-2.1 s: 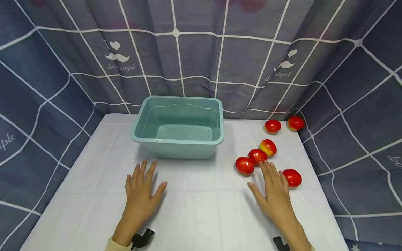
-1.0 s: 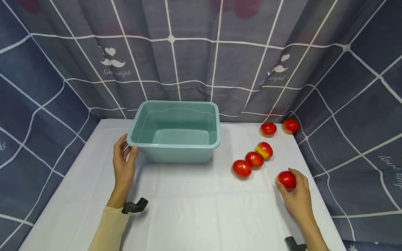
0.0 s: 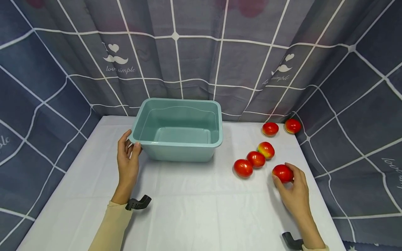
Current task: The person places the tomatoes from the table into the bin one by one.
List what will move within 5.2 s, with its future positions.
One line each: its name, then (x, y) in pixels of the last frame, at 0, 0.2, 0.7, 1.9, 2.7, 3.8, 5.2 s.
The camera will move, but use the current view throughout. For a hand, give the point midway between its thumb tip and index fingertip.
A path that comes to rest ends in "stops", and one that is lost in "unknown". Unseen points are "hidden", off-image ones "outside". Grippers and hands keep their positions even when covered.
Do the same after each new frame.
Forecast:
red tomato: (283, 174) (278, 167) (262, 150) (215, 121) (195, 118) (155, 139) (155, 139)
right hand: (281, 172) (276, 166) (261, 148) (212, 119) (188, 117) (224, 111) (292, 120)

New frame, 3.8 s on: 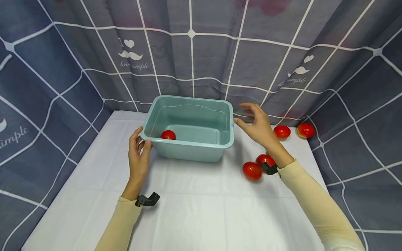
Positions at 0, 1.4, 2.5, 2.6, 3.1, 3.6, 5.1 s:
red and yellow tomato: (305, 130) (305, 128) (303, 129) (302, 128) (293, 125) (274, 121) (215, 112)
right hand: (237, 112) (306, 123) (305, 126) (304, 125) (295, 122) (276, 119) (212, 112)

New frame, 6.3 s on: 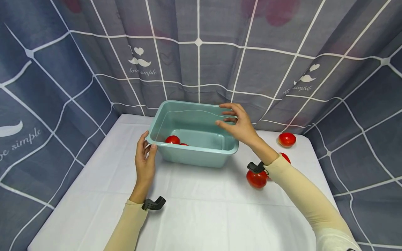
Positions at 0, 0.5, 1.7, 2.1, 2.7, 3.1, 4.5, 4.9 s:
red and yellow tomato: (285, 158) hidden (281, 161) (281, 161) (282, 156) (274, 146) (242, 119) (228, 116)
right hand: (217, 114) (240, 115) (283, 159) (283, 159) (284, 153) (277, 144) (244, 115) (228, 114)

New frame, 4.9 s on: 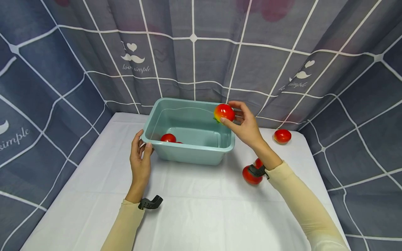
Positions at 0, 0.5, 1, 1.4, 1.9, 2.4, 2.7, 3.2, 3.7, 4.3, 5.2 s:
red and yellow tomato: (224, 114) (208, 115) (198, 144) (198, 144) hidden hidden hidden hidden hidden hidden hidden
red and yellow tomato: (259, 164) (259, 164) (259, 164) (259, 164) (259, 164) (265, 166) (266, 165) (266, 164) (265, 154) (252, 136) (227, 119)
right hand: (224, 111) (209, 110) (214, 110) (229, 112) (257, 133) (266, 159) (265, 163) (267, 161) (267, 152) (255, 132) (224, 116)

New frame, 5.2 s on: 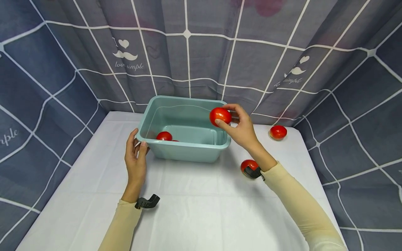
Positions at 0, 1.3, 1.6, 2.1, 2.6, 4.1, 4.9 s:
red and yellow tomato: (220, 117) (187, 136) stops
red and yellow tomato: (249, 167) (249, 167) (249, 167) (249, 167) (252, 168) (255, 144) (239, 124)
right hand: (219, 114) (206, 112) (218, 115) (247, 139) (251, 165) (257, 142) (241, 120)

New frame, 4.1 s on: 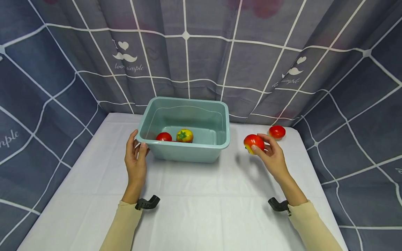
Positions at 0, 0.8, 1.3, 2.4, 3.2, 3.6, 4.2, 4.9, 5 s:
red and yellow tomato: (254, 144) (238, 123) (219, 119) (208, 142) stops
right hand: (256, 142) (239, 120) (217, 117) (213, 117) (254, 116) (278, 122) (280, 129) (276, 127) (275, 126)

